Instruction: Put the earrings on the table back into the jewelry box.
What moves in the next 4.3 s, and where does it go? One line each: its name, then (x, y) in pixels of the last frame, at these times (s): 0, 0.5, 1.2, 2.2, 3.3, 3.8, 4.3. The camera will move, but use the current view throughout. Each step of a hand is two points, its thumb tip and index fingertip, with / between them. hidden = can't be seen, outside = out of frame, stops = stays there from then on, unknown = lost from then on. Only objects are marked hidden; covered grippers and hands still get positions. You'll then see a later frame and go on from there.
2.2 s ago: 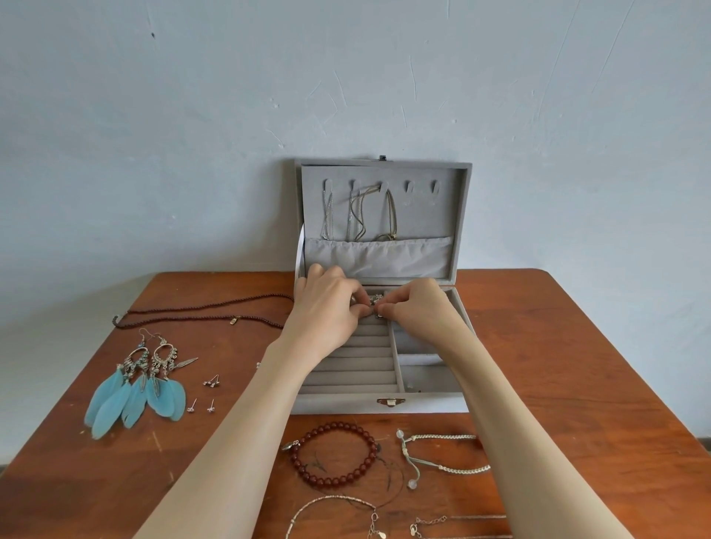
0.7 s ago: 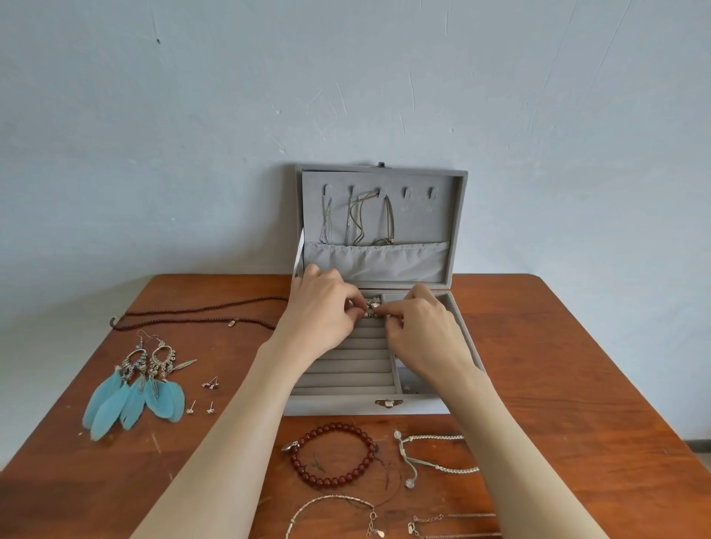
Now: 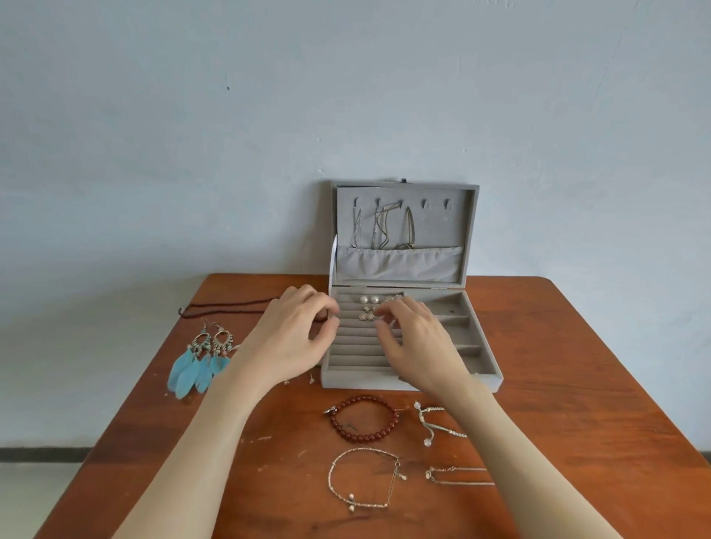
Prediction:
small dark metal stud earring: (259, 362) (259, 362) (258, 362) (334, 325) (394, 316) stops
small dark metal stud earring: (266, 361) (266, 361) (265, 362) (399, 307) (398, 318) stops
left hand: (336, 315)/(341, 311) (247, 331)/(260, 326) (256, 350)/(262, 345) (334, 316)/(337, 319) (396, 307)/(392, 306) (397, 307)/(391, 307) (393, 312)/(397, 305)
right hand: (378, 319)/(372, 311) (310, 332)/(305, 334) (263, 346)/(267, 343) (400, 303)/(394, 305) (403, 310)/(394, 312) (404, 309)/(397, 310) (415, 314)/(392, 309)

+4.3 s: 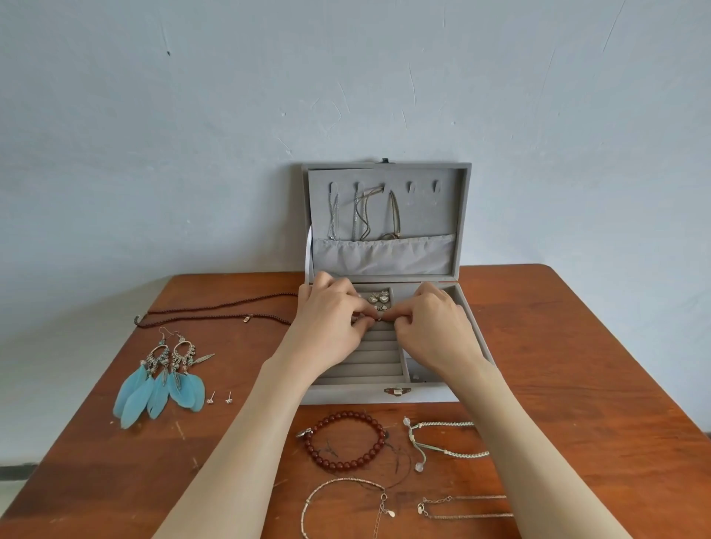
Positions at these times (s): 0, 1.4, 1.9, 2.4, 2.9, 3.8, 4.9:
small dark metal stud earring: (377, 318) (358, 323) stops
small dark metal stud earring: (382, 318) (367, 323) stops
silver dangling earring: (279, 367) (279, 367) (281, 369) (279, 372) (281, 352) (332, 330) (340, 337)
silver dangling earring: hidden (283, 366) (322, 339) (374, 327) (389, 320) (378, 341) (361, 343)
left hand: (377, 311)/(382, 303) (258, 344)/(267, 334) (279, 350)/(282, 349) (276, 360)/(292, 352) (275, 345)/(284, 342) (325, 327)/(333, 329) (343, 318)/(350, 320)
right hand: (402, 313)/(377, 308) (275, 349)/(275, 343) (322, 325)/(314, 330) (370, 307)/(365, 308) (388, 300)/(383, 300) (378, 320)/(369, 321) (367, 320)/(355, 324)

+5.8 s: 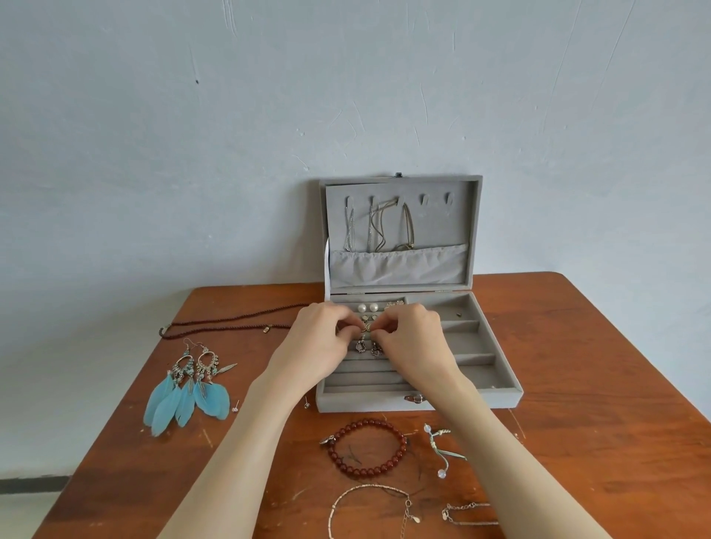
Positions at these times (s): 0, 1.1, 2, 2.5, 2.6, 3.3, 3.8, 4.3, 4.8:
tiny silver stud earring: (235, 408) (235, 408) (235, 408) (235, 408) (235, 408) (242, 406) (311, 360) (394, 330) (395, 332)
tiny silver stud earring: hidden hidden hidden (250, 408) (250, 408) (250, 403) (370, 339) (400, 330) (400, 332)
left hand: (360, 322)/(368, 323) (358, 329)/(367, 320) (297, 342)/(299, 343) (246, 372)/(254, 369) (241, 380)/(247, 378) (247, 398)/(241, 403) (312, 359)/(316, 364) (390, 321)/(394, 325) (393, 320)/(395, 324)
right hand: (380, 329)/(368, 330) (380, 335)/(359, 324) (335, 345)/(328, 345) (257, 392)/(259, 384) (244, 396)/(247, 386) (243, 388)/(251, 381) (369, 331)/(371, 336) (400, 320)/(399, 322) (401, 320)/(399, 322)

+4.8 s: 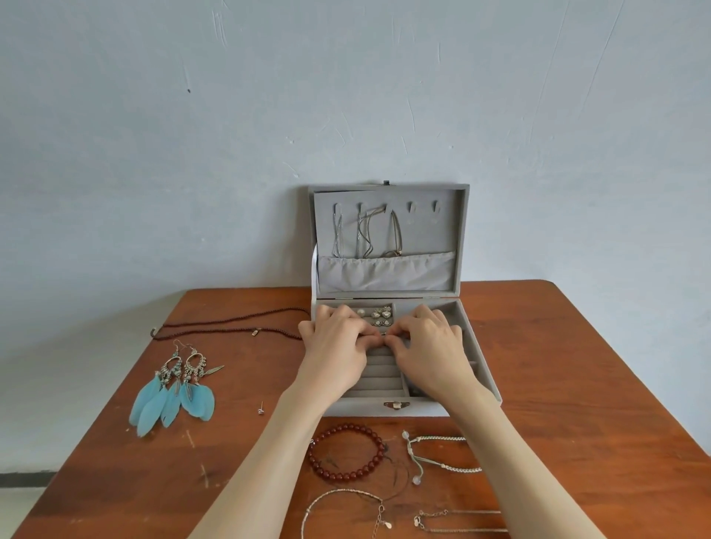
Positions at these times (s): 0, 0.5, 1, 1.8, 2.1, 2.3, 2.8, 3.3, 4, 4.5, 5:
tiny silver stud earring: (381, 338) (379, 338) (373, 337) (371, 344) (370, 347) (370, 347) (370, 347) (370, 347) hidden hidden hidden
small crystal stud earring: (261, 410) (261, 410) (261, 410) (261, 410) (261, 410) (262, 411) (266, 413) (261, 411) (321, 376) (370, 335) (370, 340)
small crystal stud earring: (288, 408) (288, 408) (288, 408) (288, 408) (288, 408) (287, 409) (285, 410) (281, 416) (374, 353) (387, 343) (386, 350)
left hand: (379, 326)/(382, 329) (383, 329)/(378, 329) (373, 333)/(377, 331) (292, 380)/(293, 377) (253, 407)/(252, 400) (259, 410)/(257, 397) (266, 410)/(267, 405) (258, 399)/(263, 398) (320, 376)/(325, 373) (363, 333)/(373, 332) (366, 336)/(375, 336)
right hand: (387, 326)/(386, 328) (385, 329)/(387, 330) (403, 335)/(383, 332) (345, 377)/(339, 367) (290, 410)/(290, 401) (280, 401)/(282, 390) (290, 428)/(293, 429) (284, 430)/(293, 425) (368, 349)/(371, 351) (383, 335)/(385, 341) (378, 340)/(382, 342)

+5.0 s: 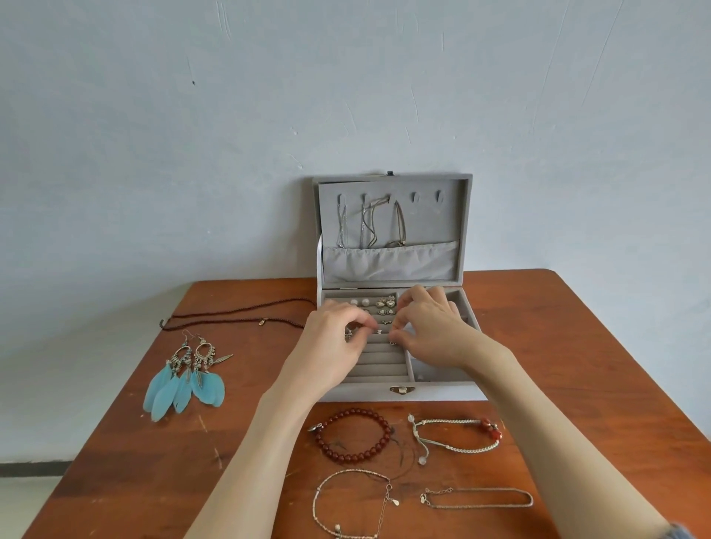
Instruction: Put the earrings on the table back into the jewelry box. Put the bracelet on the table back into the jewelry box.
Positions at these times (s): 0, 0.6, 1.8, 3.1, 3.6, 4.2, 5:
small crystal stud earring: (375, 328) (374, 329) (388, 335) hidden hidden hidden hidden
dark red bead bracelet: (353, 435) (353, 435) (353, 435) (353, 435) (356, 441) (379, 387) (432, 302)
left hand: (372, 325)/(380, 324) (369, 323)/(376, 325) (384, 329)/(390, 325) (363, 361)/(365, 350) (342, 408)/(339, 403) (364, 348)/(386, 347) (415, 293)/(413, 294)
right hand: (383, 328)/(387, 330) (399, 327)/(386, 329) (407, 335)/(385, 331) (411, 358)/(401, 354) (387, 410)/(381, 397) (393, 399)/(392, 407) (457, 294)/(450, 293)

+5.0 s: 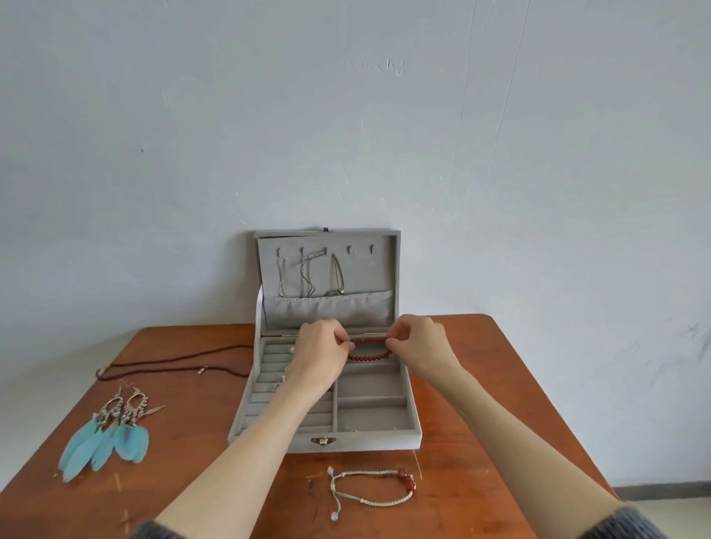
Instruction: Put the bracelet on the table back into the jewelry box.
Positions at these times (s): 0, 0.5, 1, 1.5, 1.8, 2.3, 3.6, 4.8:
white cord bracelet with red beads: (373, 487) (373, 487) (373, 487) (373, 487) (373, 487) (381, 484) (369, 370) (365, 382)
left hand: (353, 339)/(351, 341) (349, 344)/(349, 340) (353, 348)/(351, 346) (330, 473)/(336, 467) (351, 486)/(353, 483) (363, 487)/(357, 482) (346, 362)/(353, 361) (336, 360)/(337, 347)
right hand: (393, 340)/(386, 339) (395, 338)/(386, 339) (387, 350)/(382, 343) (378, 457)/(369, 450) (390, 490)/(380, 469) (397, 488)/(391, 479) (393, 362)/(385, 366) (396, 371)/(387, 369)

